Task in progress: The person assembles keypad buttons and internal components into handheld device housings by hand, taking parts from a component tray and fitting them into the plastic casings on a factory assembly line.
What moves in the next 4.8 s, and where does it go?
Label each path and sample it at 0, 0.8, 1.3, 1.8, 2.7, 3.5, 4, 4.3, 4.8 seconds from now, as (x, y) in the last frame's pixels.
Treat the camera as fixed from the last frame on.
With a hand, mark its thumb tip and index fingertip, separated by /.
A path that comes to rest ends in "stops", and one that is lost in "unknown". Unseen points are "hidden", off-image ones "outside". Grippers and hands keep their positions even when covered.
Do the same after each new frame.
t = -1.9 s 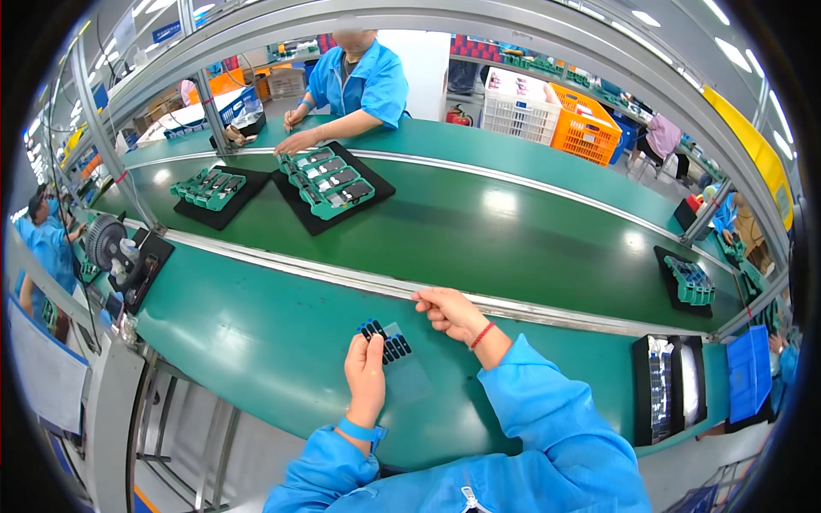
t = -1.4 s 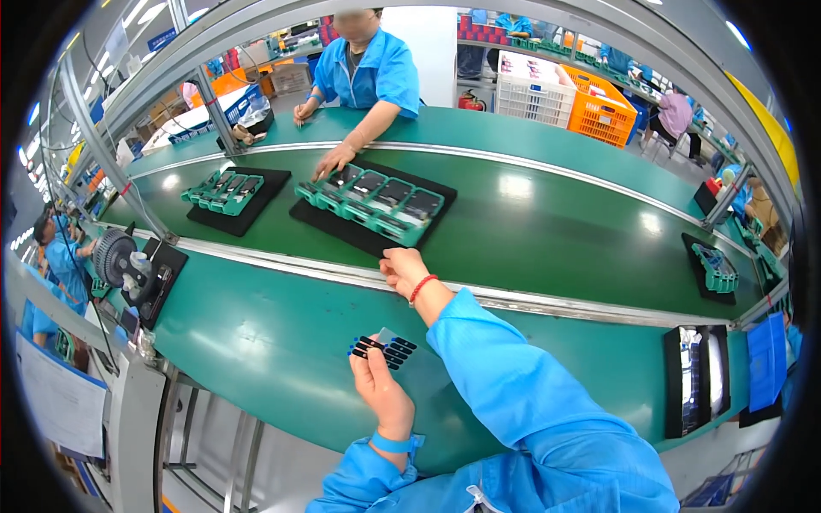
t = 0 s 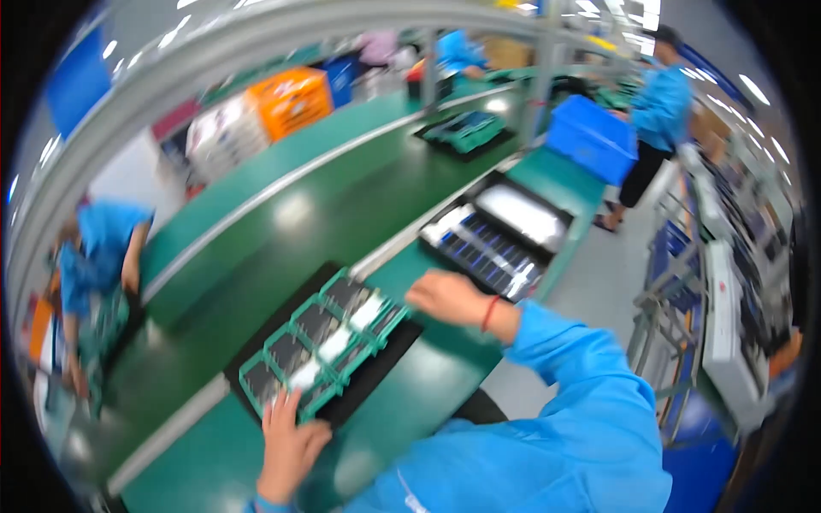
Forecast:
clear sheet of black stickers: hidden (298, 436) (293, 428) (283, 434) (294, 469) (296, 461) (325, 465) (339, 453) (333, 446)
green device housing: (269, 389) (248, 381) (250, 396) (257, 404) stops
green device housing: (299, 362) (283, 354) (291, 381) stops
green device housing: (331, 336) (304, 308) (316, 344) stops
green device housing: (363, 308) (336, 295) (346, 298) (345, 301) (340, 308) stops
left hand: (324, 437)/(320, 428) (283, 397)/(278, 390) (269, 436)/(276, 421) (256, 433)/(265, 425) (282, 461)/(289, 462) (288, 464)/(285, 464) (295, 450)/(308, 451) (327, 443)/(321, 446) (324, 437)/(320, 441)
right hand: (406, 307)/(415, 300) (345, 297)/(339, 281) (379, 330)/(378, 327) (377, 354)/(361, 296) (297, 434)/(297, 429) (286, 415)/(283, 393) (309, 435)/(310, 431) (315, 391)/(315, 388) (317, 384)/(313, 359)

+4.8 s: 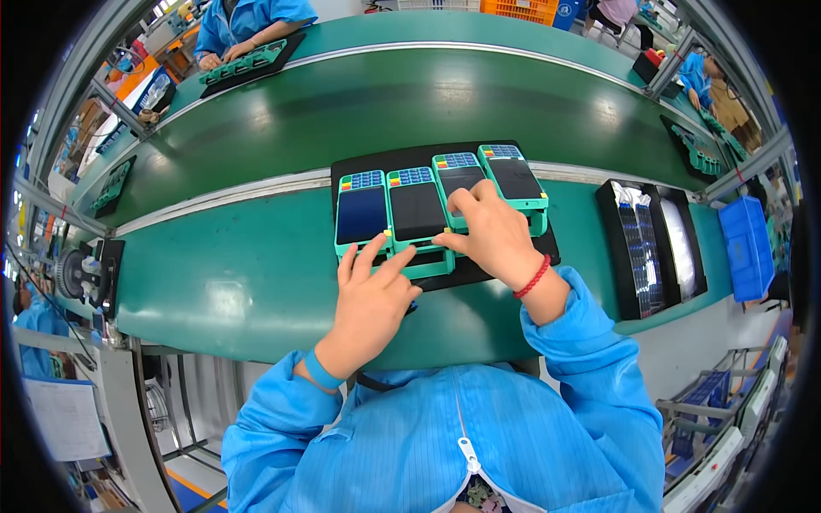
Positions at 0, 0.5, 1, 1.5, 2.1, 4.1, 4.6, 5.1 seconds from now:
clear sheet of black stickers: (412, 308) (426, 311) (439, 298) (453, 285) (471, 290) (388, 287) (364, 274) (405, 251)
black foam tray: (443, 218) (443, 218) (443, 218) (443, 218) (443, 218) (443, 218) (445, 110) (466, 98)
green device housing: (363, 215) (363, 215) (363, 215) (363, 215) (363, 215) (363, 215) (379, 98) (404, 90)
green device housing: (418, 217) (418, 217) (418, 217) (418, 217) (418, 217) (418, 217) (422, 96) (457, 86)
green device housing: (462, 186) (462, 186) (462, 186) (462, 186) (462, 186) (462, 186) (464, 90) (504, 82)
green device housing: (513, 186) (513, 186) (513, 186) (513, 186) (513, 186) (513, 186) (502, 90) (534, 82)
left hand: (411, 292)/(402, 293) (412, 270)/(429, 290) (469, 269)/(457, 269) (439, 247)/(440, 256) (470, 269)/(463, 258) (362, 236)/(379, 234) (340, 228)/(355, 240) (389, 206)/(403, 219)
right hand: (445, 236)/(462, 210) (480, 268)/(483, 268) (490, 223)/(497, 217) (488, 221)/(505, 206) (489, 333)/(481, 314) (489, 279)/(474, 297) (432, 134)/(429, 144) (410, 222)/(415, 219)

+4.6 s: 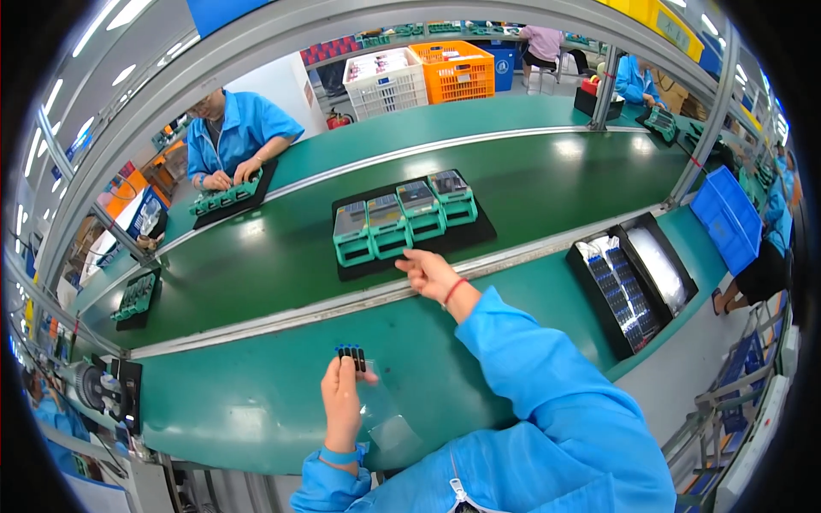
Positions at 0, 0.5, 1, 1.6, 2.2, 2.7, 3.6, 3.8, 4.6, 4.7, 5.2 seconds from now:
clear sheet of black stickers: (372, 391) (403, 364) (429, 382) (432, 380) (430, 378) (430, 380) (413, 385) (403, 385) (387, 385) (393, 382) (382, 385)
black foam tray: (410, 227) (453, 201) stops
green device housing: (351, 232) (410, 208) stops
green device housing: (387, 224) (446, 199) stops
green device housing: (421, 209) (472, 185) stops
green device housing: (453, 198) (496, 175) stops
black box of sticker sheets: (620, 291) (620, 291) (620, 291) (620, 291) (620, 291) (620, 291) (612, 295) (612, 294) (622, 256) (600, 281) (577, 296)
left hand: (344, 358)/(359, 364) (380, 331)/(395, 338) (417, 354)/(423, 359) (410, 347)/(419, 357) (417, 352)/(425, 356) (412, 352)/(420, 352) (400, 350)/(407, 355) (393, 349)/(401, 353) (378, 349)/(384, 355) (379, 349)/(387, 353) (372, 355)/(380, 355)
right hand: (404, 254)/(404, 263) (401, 340)/(405, 336) (426, 355)/(429, 355) (426, 344)/(429, 346) (424, 344)/(428, 345) (421, 346)/(426, 349) (607, 366)/(628, 356) (609, 356)/(624, 355) (643, 365)/(669, 365) (608, 361)/(630, 363) (582, 353)/(610, 340)

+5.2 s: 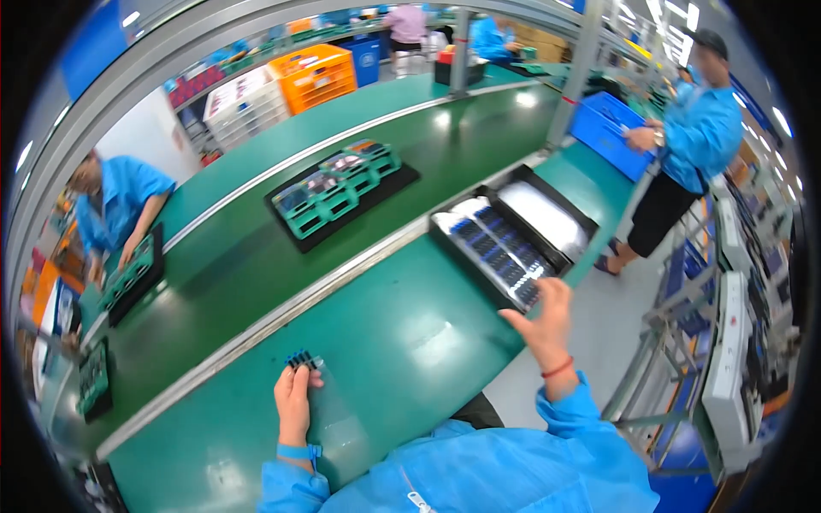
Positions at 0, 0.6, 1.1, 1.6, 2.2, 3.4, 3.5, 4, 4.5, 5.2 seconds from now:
clear sheet of black stickers: (325, 395) (263, 445) (226, 447) (282, 433) (251, 428) (279, 413) (277, 417) (291, 437) (288, 433) (274, 430)
black box of sticker sheets: (494, 253) (471, 273) stops
black foam tray: (136, 277) (195, 316) (208, 337) (307, 340) stops
green device housing: hidden (150, 337) (156, 341) (227, 375) (222, 357) (241, 358) (242, 362) (251, 379) (248, 367) (248, 367)
green device housing: hidden (157, 329) (164, 344) (253, 357) (248, 342) (275, 348) stops
green device housing: hidden (184, 312) (195, 332) (297, 332) (287, 318) (314, 316) stops
green device housing: hidden (213, 292) (227, 317) (321, 309) (304, 299) (347, 289) (345, 287) (352, 291) stops
left hand: (304, 366)/(313, 364) (235, 434)/(240, 424) (203, 441)/(204, 432) (274, 437)/(272, 431) (245, 378)/(244, 370) (247, 396)/(253, 383) (242, 401)/(242, 384) (254, 420)/(245, 397) (252, 419)/(239, 396) (258, 429)/(262, 429)
right hand: (517, 308)/(542, 287) (254, 301)/(267, 307) (262, 343)/(275, 342) (375, 352)/(359, 315) (316, 323)/(307, 298) (362, 346)/(365, 282) (363, 344)/(364, 280) (391, 344)/(401, 283) (328, 400)/(325, 397) (279, 423)/(279, 416)

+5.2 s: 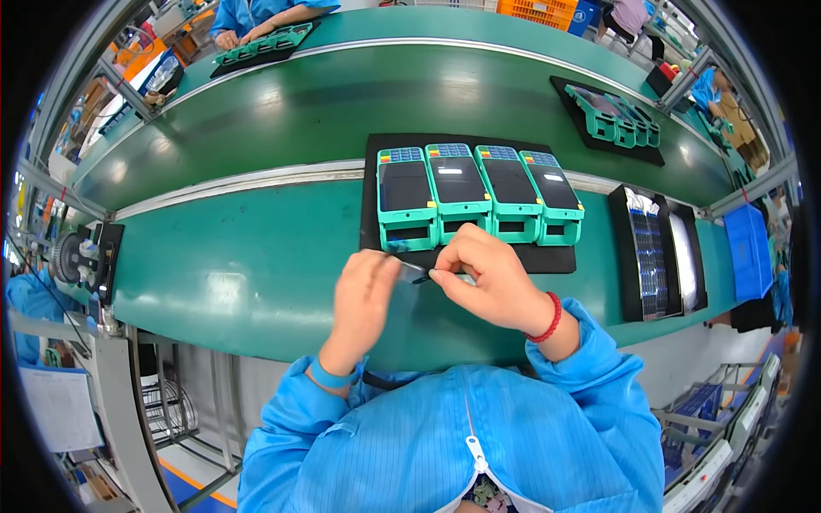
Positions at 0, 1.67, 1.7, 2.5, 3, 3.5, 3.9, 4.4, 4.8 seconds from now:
clear sheet of black stickers: (408, 276) (430, 296) (430, 294) (478, 267) (452, 330) (445, 325) (530, 283) (557, 266) hidden
left hand: (390, 266)/(391, 268) (448, 264)/(440, 261) (450, 262)/(440, 260) (470, 254)/(465, 263) (508, 261)/(498, 260) (508, 254)/(494, 251) (529, 269)/(521, 277) (548, 272)/(538, 262) (550, 287)/(537, 253)
right hand: (443, 272)/(448, 265) (484, 208)/(488, 207) (484, 207)/(488, 206) (490, 243)/(490, 234) (537, 212)/(540, 211) (535, 206)/(552, 178) (544, 248)/(547, 246) (576, 214)/(578, 215) (568, 214)/(583, 201)

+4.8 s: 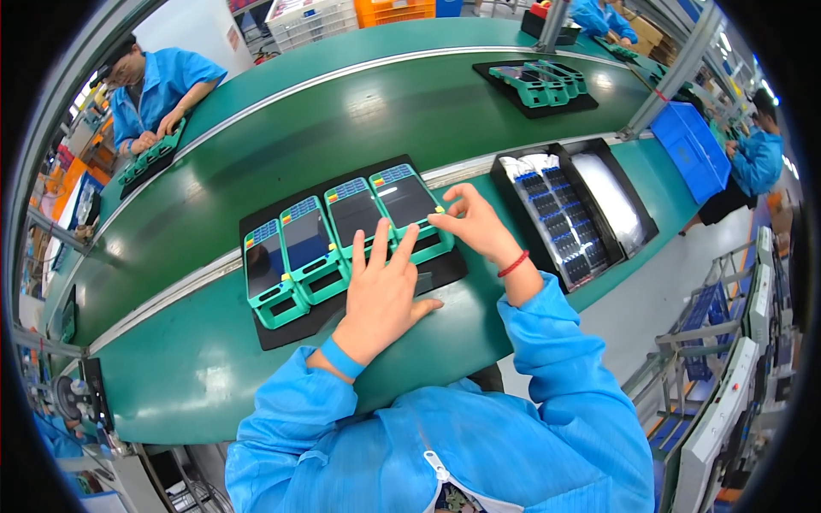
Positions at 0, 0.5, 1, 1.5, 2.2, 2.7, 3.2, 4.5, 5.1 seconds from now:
black foam tray: (349, 251) (349, 251) (349, 251) (349, 251) (349, 251) (349, 251) (329, 144) (278, 148) (278, 148)
green device housing: (271, 273) (271, 273) (271, 273) (271, 273) (271, 273) (271, 273) (270, 153) (248, 148) (248, 148)
green device housing: (313, 248) (313, 248) (313, 248) (313, 248) (313, 248) (313, 248) (307, 137) (275, 134) (275, 134)
green device housing: (357, 218) (357, 218) (357, 218) (357, 218) (357, 218) (357, 218) (342, 124) (297, 124) (297, 124)
green device housing: (409, 206) (409, 206) (409, 206) (409, 206) (409, 206) (409, 206) (380, 115) (339, 110) (339, 110)
full strip of black stickers: hidden hidden hidden (555, 203) (549, 168) (275, 369) (280, 368) (350, 339) (358, 339)
left hand: (431, 305)/(403, 278) (412, 356)/(406, 311) (345, 325)/(351, 309) (341, 324)/(345, 306) (338, 333)/(334, 316) (235, 343)/(256, 338) (255, 336)/(263, 330) (295, 307)/(307, 306) (308, 315)/(311, 302)
right hand: (430, 220)/(446, 198) (549, 224)/(545, 213) (635, 224)/(625, 215) (552, 230)/(564, 238) (560, 208)/(569, 208) (346, 335)/(344, 342) (335, 173)/(334, 182) (316, 323)/(317, 319) (321, 322)/(326, 314)

